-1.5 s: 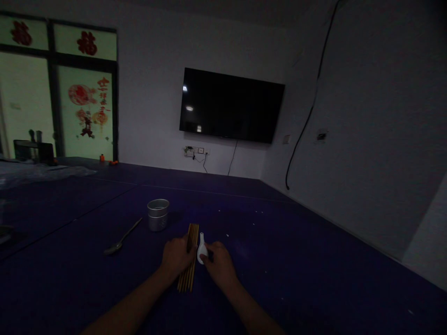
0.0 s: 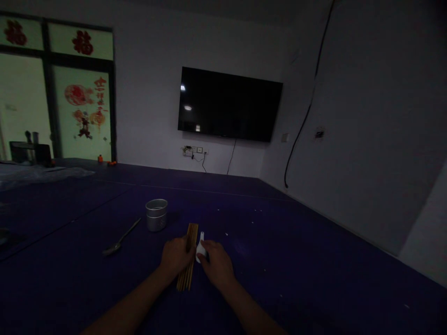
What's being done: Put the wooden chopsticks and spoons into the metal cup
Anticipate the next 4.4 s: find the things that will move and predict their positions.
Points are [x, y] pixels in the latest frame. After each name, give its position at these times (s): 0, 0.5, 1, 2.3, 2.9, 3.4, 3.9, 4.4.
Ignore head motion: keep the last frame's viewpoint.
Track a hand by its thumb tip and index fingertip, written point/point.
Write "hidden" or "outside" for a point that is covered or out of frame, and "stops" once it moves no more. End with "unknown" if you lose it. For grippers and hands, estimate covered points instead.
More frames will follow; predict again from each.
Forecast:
metal spoon: [121, 240] hidden hidden hidden [211, 236] [216, 235] [215, 243] [215, 250]
metal spoon: hidden hidden hidden hidden [196, 252] [190, 254] [185, 247] [184, 245]
left hand: [195, 246]/[190, 244] [139, 226]/[140, 228] [126, 233]/[127, 236] [146, 213]/[149, 206] [200, 247]/[211, 235] [205, 249]/[202, 252] [201, 246]/[197, 249] [191, 245]/[195, 243]
right hand: [200, 255]/[198, 242] [204, 250]/[201, 240] [204, 249]/[201, 239] [203, 244]/[200, 234] [211, 234]/[205, 242] [222, 227]/[215, 233] unknown

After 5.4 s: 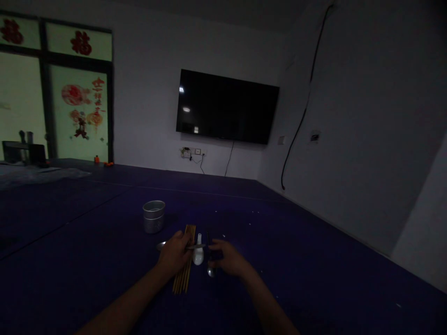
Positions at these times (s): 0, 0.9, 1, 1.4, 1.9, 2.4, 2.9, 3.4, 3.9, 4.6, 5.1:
metal spoon: [211, 257] [208, 248] stops
metal spoon: [181, 247] [183, 247] [183, 247] [182, 246] [183, 247] [197, 239] [210, 235] [222, 235] [219, 250] stops
left hand: [187, 249]/[191, 245] [187, 250]/[191, 245] [187, 249]/[191, 245] [187, 250]/[190, 247] [188, 251]/[191, 247] [192, 242]/[199, 231] [197, 246]/[202, 241] [194, 241]/[197, 239] [192, 249]/[199, 243] stops
right hand: [212, 265]/[205, 249] [209, 258]/[203, 249] [209, 258]/[203, 249] [209, 258]/[203, 248] [208, 246]/[201, 235] [202, 239]/[203, 243] [212, 233]/[212, 235] [220, 231]/[219, 232] [218, 243]/[215, 247] stops

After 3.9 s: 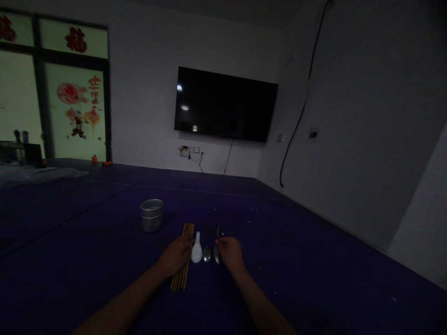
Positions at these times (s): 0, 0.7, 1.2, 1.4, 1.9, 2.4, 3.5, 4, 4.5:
metal spoon: [217, 248] [216, 247] [215, 247] [214, 247] [214, 247] [214, 246] [216, 235] stops
metal cup: [152, 215] [152, 215] [152, 215] [152, 215] [152, 215] [152, 215] [159, 212] [208, 231] [239, 226]
left hand: [191, 247]/[198, 241] [191, 248]/[197, 240] [190, 247]/[196, 240] [191, 248]/[197, 240] [191, 248]/[197, 239] [191, 248]/[199, 240] [160, 218]/[165, 209] [198, 249]/[207, 239] [184, 233]/[183, 238]
right hand: [217, 240]/[214, 244] [216, 243]/[214, 247] [215, 242]/[213, 247] [217, 242]/[213, 244] [219, 241]/[214, 242] [216, 237]/[211, 238] [209, 238]/[205, 236] [204, 240]/[218, 217] [229, 228]/[247, 219]

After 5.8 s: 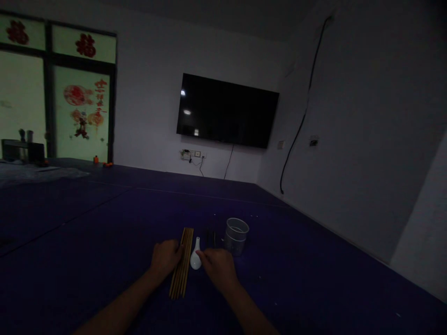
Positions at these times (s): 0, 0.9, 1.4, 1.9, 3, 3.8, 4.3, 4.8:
bunch of wooden chopsticks: [180, 262] [180, 262] [180, 262] [178, 261] [172, 260] [172, 261] [173, 252] [205, 243]
left hand: [182, 245]/[177, 256] [181, 246]/[176, 253] [181, 247]/[176, 253] [180, 249]/[177, 253] [178, 247]/[172, 252] [179, 249]/[174, 254] [178, 241]/[174, 248] [197, 250]/[195, 254]
right hand: [198, 251]/[204, 265] [197, 254]/[202, 267] [197, 253]/[202, 267] [197, 254]/[202, 267] [197, 254]/[201, 267] [197, 255]/[202, 267] [198, 252]/[202, 265] [201, 248]/[197, 249]

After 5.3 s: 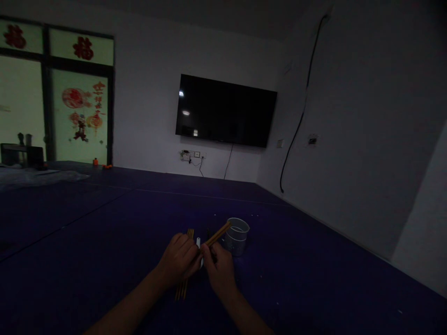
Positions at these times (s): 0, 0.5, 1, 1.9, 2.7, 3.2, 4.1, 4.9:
bunch of wooden chopsticks: [207, 244] [225, 239] [216, 235] [268, 224] [256, 222] stops
left hand: [199, 252]/[196, 256] [202, 257]/[202, 251] [210, 262]/[208, 271] [187, 241]/[189, 244] [188, 243]/[190, 246] [188, 243]/[190, 248] [188, 245]/[189, 249] [186, 248]/[182, 256]
right hand: [204, 246]/[201, 256] [224, 238]/[220, 245] [212, 240]/[213, 251] [259, 223]/[255, 228] [249, 223]/[248, 232] [250, 224]/[245, 233] [250, 224]/[243, 230] [262, 225]/[259, 222]

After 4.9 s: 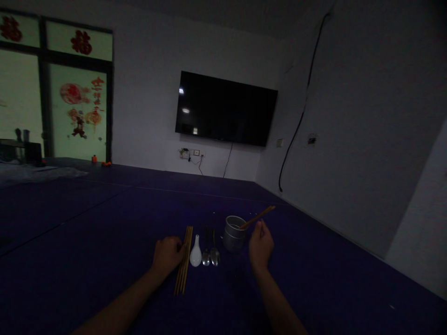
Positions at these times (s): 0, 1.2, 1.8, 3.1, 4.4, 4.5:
bunch of wooden chopsticks: [182, 260] [174, 258] [174, 258] [173, 258] [170, 255] [170, 255]
left hand: [185, 245]/[181, 252] [180, 246]/[174, 252] [180, 249]/[175, 253] [179, 251]/[176, 252] [174, 250]/[173, 252] [174, 250]/[173, 251]
right hand: [260, 223]/[258, 220] [196, 257]/[194, 261] [195, 259]/[194, 264] stops

